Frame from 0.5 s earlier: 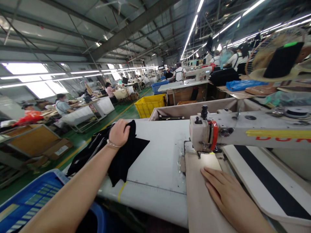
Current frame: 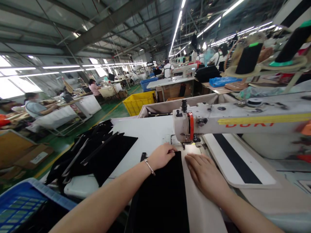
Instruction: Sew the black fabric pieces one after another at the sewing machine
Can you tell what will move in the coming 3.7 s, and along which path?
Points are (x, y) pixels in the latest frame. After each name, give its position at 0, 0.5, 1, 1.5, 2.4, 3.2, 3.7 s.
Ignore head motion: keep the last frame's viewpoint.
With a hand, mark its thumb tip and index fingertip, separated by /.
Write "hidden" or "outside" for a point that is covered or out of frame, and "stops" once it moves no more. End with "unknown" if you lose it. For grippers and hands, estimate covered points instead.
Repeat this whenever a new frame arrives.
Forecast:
beige rounded panel: (197, 197) (202, 197) (202, 196) (201, 195) (197, 168) (194, 152) (192, 148)
black fabric piece with zipper: (163, 193) (174, 188) (174, 186) (174, 185) (169, 167) (167, 144) (166, 135)
left hand: (174, 153)/(176, 152) (180, 149)/(181, 149) (183, 161)/(187, 155) (181, 161)/(186, 155) (186, 214)/(195, 210) (182, 174)/(187, 174) (179, 158)/(185, 159)
right hand: (192, 167)/(184, 157) (190, 166)/(185, 154) (190, 166)/(186, 155) (194, 171)/(187, 158) (201, 194)/(191, 177) (200, 186)/(189, 172) (193, 172)/(188, 160)

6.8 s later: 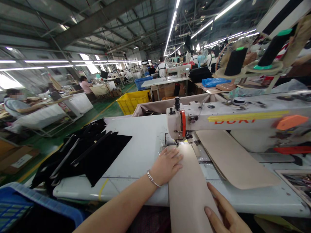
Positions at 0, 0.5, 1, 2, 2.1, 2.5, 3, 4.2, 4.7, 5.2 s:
beige rounded panel with a black-and-white striped face: (190, 191) (185, 186) (186, 184) (198, 191) (197, 190) (195, 189) (194, 187) (197, 190) (194, 187) (194, 184)
black fabric piece with zipper: (105, 156) (105, 156) (105, 156) (168, 192) (168, 191) (168, 185) (169, 184) (168, 185) (166, 182) (167, 181)
left hand: (183, 167)/(186, 157) (181, 161)/(184, 153) (149, 145)/(155, 141) (174, 153)/(177, 150) (176, 152)/(177, 150) (176, 147)/(177, 146) (177, 155)/(180, 151) (119, 191)/(117, 188) (161, 219)/(181, 210) (175, 193)/(185, 175)
right hand: (209, 207)/(208, 184) (204, 202)/(205, 180) (201, 186)/(194, 175) (184, 164)/(179, 153) (184, 164)/(179, 153) (187, 164)/(180, 151) (187, 164)/(180, 153) (217, 231)/(210, 230) outside/(192, 215) unknown

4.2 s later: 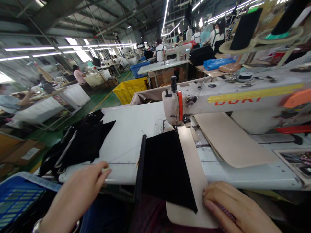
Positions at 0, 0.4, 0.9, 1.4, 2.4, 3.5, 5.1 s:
beige rounded panel with a black-and-white striped face: (193, 172) (191, 168) (192, 167) (187, 153) (185, 134) (183, 128) (149, 90)
black fabric piece with zipper: (165, 168) (163, 166) (164, 164) (160, 152) (158, 126) (156, 115) (147, 98)
left hand: (118, 175)/(117, 173) (160, 197)/(178, 189) (172, 175)/(182, 158) (179, 171)/(186, 161) (175, 149)/(180, 148) (171, 132)/(176, 133) unknown
right hand: (211, 205)/(205, 205) (199, 220)/(188, 193) unknown

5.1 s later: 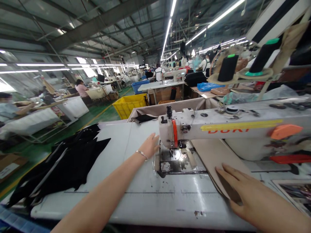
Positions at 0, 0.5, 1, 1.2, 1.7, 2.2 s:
beige rounded panel: (224, 165) (217, 207) (191, 214) (186, 206) (180, 200) hidden
right hand: (233, 192)/(218, 168) outside unknown

